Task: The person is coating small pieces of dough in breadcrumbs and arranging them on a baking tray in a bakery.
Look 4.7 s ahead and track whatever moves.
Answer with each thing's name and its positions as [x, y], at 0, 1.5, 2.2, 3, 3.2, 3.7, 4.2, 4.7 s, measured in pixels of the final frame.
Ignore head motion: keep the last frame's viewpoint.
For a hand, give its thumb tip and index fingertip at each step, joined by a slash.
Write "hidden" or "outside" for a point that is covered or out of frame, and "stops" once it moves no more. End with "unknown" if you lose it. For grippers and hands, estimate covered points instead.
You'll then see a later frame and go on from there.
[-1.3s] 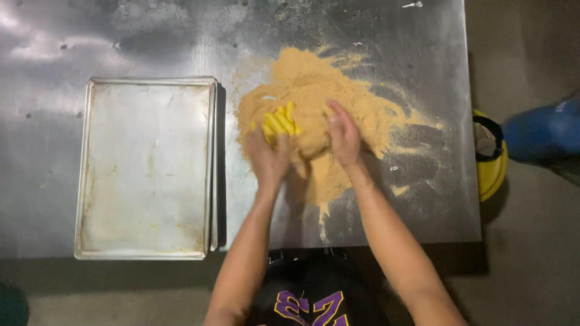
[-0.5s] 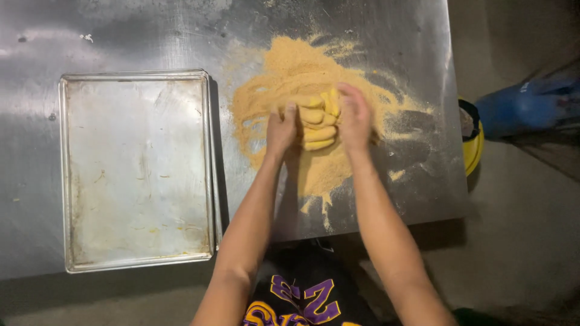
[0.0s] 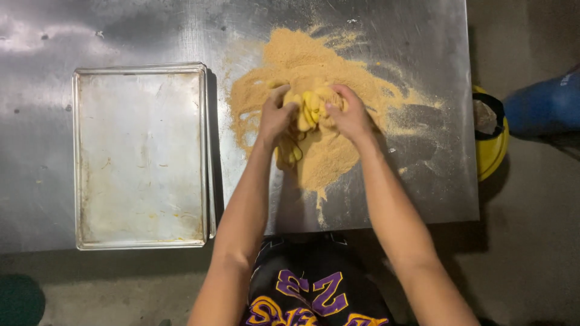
bunch of yellow dough sticks: [310, 110] [321, 101] [316, 100] [289, 121] stops
left hand: [294, 105]/[288, 89] [321, 89]/[307, 84] [317, 80]/[310, 72] [332, 84]/[324, 73] [305, 105]/[294, 92] [240, 146]/[223, 133] [305, 183]/[289, 157] [299, 142]/[290, 137]
right hand: [327, 106]/[331, 88] [336, 101]/[342, 88] [331, 85]/[336, 73] [337, 90]/[341, 77] [309, 119]/[311, 96] [270, 162]/[260, 147] [350, 161]/[363, 149] [321, 127]/[326, 108]

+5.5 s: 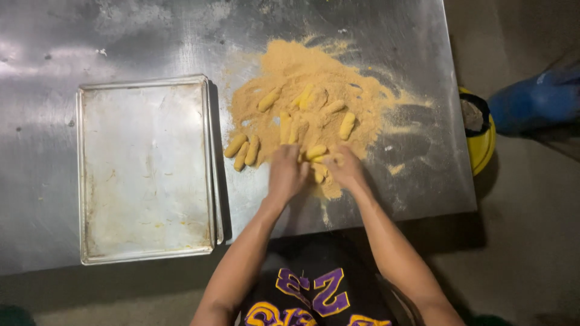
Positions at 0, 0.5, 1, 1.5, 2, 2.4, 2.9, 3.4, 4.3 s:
bunch of yellow dough sticks: [304, 110] [304, 110] [304, 110] [304, 110] [304, 110] [304, 110] [312, 118] [319, 124] [320, 129]
left hand: [301, 158]/[293, 147] [298, 182]/[300, 160] [320, 157]/[318, 150] [309, 166]/[296, 150] [318, 150]/[316, 150] [308, 153]/[307, 145] [269, 153]/[261, 136] [321, 128]/[315, 121] [299, 129]/[290, 123]
right hand: [328, 157]/[336, 144] [333, 171]/[336, 155] [327, 163]/[332, 146] [320, 161]/[327, 140] [326, 157]/[327, 144] [313, 154]/[313, 141] [326, 148]/[329, 141] [323, 133]/[332, 116] [330, 145]/[343, 133]

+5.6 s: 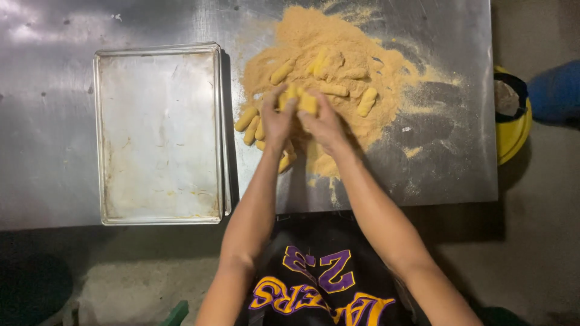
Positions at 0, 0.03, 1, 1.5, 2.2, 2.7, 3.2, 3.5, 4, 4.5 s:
bunch of yellow dough sticks: [297, 100] [292, 98] [348, 94] [350, 90] [354, 92] [347, 92] [335, 92] [304, 91] [300, 99] [284, 95]
left hand: [294, 100]/[288, 86] [287, 100]/[280, 87] [335, 83]/[331, 72] [341, 85]/[335, 71] [335, 70]/[327, 66] [341, 75]/[334, 74] [324, 74]/[314, 73] [283, 86]/[271, 80] [284, 89]/[286, 80] [284, 121]/[273, 115]
right hand: [306, 112]/[312, 91] [300, 114]/[306, 90] [368, 89]/[378, 76] [354, 86]/[367, 75] [362, 78]/[367, 68] [357, 80]/[359, 74] [344, 82]/[349, 77] [312, 79]/[318, 73] [307, 85]/[307, 67] [306, 113]/[304, 94]

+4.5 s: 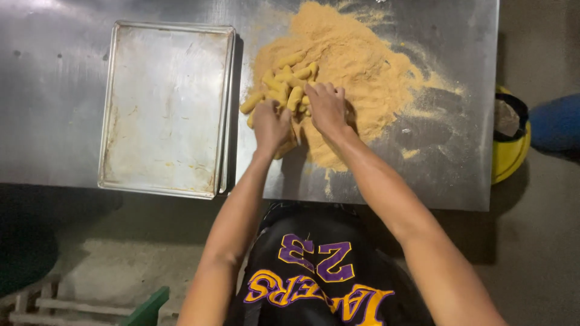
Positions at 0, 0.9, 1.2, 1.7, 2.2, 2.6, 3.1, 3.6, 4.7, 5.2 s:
yellow dough stick: hidden [254, 110] [241, 107] [129, 56] [123, 48] [122, 42] [128, 52] stops
yellow dough stick: hidden hidden [273, 101] [169, 54] [162, 52] stops
yellow dough stick: hidden hidden hidden [175, 57] [187, 44] [185, 45] [189, 54] stops
yellow dough stick: hidden hidden hidden hidden hidden hidden hidden [219, 122] [139, 88] [129, 77]
yellow dough stick: hidden hidden hidden hidden hidden hidden hidden [274, 153] [156, 80] [156, 80]
yellow dough stick: hidden hidden hidden hidden hidden hidden hidden [281, 131] [191, 77] [187, 78]
left hand: [287, 109]/[277, 102] [258, 143]/[261, 134] [239, 117]/[234, 104] [124, 49]/[120, 42] [118, 50]/[112, 34] [120, 44]/[114, 35] [249, 101]/[249, 97] [207, 121]/[203, 113] [104, 84]/[103, 68] [100, 74]/[95, 56]
right hand: [309, 102]/[309, 85] [302, 86]/[308, 73] [261, 106]/[266, 92] [152, 57]/[157, 48] [169, 43]/[173, 30] [181, 50]/[183, 38] [260, 139]/[259, 121] [279, 154]/[278, 141] [169, 75]/[172, 60] [185, 83]/[187, 72]

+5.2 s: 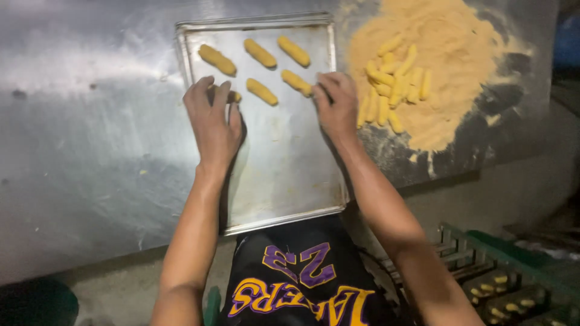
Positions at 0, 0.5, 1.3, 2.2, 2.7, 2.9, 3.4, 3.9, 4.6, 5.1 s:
yellow dough stick: hidden [366, 96] [370, 133] [230, 135] stops
yellow dough stick: hidden hidden [372, 109] [372, 109] [372, 109] [372, 109] [372, 109] [379, 113] [333, 140] [249, 171]
yellow dough stick: hidden hidden hidden hidden hidden hidden hidden hidden [409, 124] [275, 174]
yellow dough stick: hidden hidden hidden hidden hidden hidden hidden hidden [392, 116] [282, 159]
left hand: [233, 107]/[230, 85] [372, 117]/[372, 105] [376, 130]/[369, 125] [217, 116]/[206, 96] [242, 152]/[249, 130] [268, 149]/[279, 132] [362, 144]/[364, 127] [395, 123]/[388, 113] [347, 144]/[333, 130] [242, 183]/[237, 169]
right hand: [320, 94]/[324, 81] [406, 111]/[409, 106] [402, 99]/[416, 87] [298, 126]/[300, 109] [308, 130]/[309, 120] [314, 122]/[314, 114] [403, 75]/[412, 69] [393, 105]/[399, 96] [403, 126]/[405, 114] [280, 174]/[278, 161]

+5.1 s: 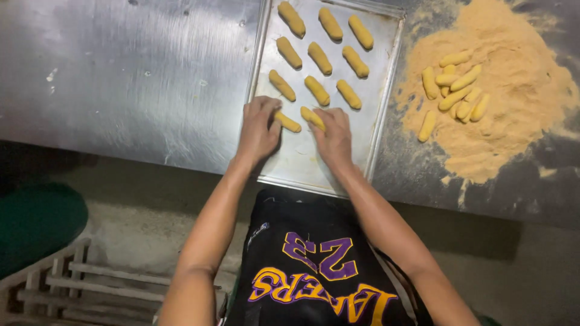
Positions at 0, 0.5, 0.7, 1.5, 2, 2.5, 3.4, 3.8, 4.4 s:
yellow dough stick: [286, 121] [280, 114] stops
yellow dough stick: [319, 122] [338, 121] [338, 119] [345, 122] stops
yellow dough stick: hidden hidden hidden hidden [456, 114] [471, 104] [266, 145] [264, 143] [285, 143]
yellow dough stick: hidden hidden hidden hidden hidden [489, 105] [297, 142] [302, 147] [302, 147]
yellow dough stick: hidden hidden hidden [529, 135] [489, 101] [528, 123] [305, 148] [328, 153] [353, 157]
left hand: [277, 121]/[279, 104] [280, 123]/[290, 106] [309, 131]/[322, 113] [481, 79]/[478, 71] [461, 115]/[459, 94] [480, 113]/[473, 101] [263, 142]/[257, 128] [260, 151]/[266, 139] [410, 136]/[421, 130]
right hand: [314, 125]/[318, 111] [335, 129]/[342, 115] [339, 128]/[345, 116] [504, 127]/[513, 126] [470, 107]/[490, 96] [502, 121]/[519, 106] [300, 152]/[305, 136] [330, 161]/[336, 146] [443, 148]/[459, 128]

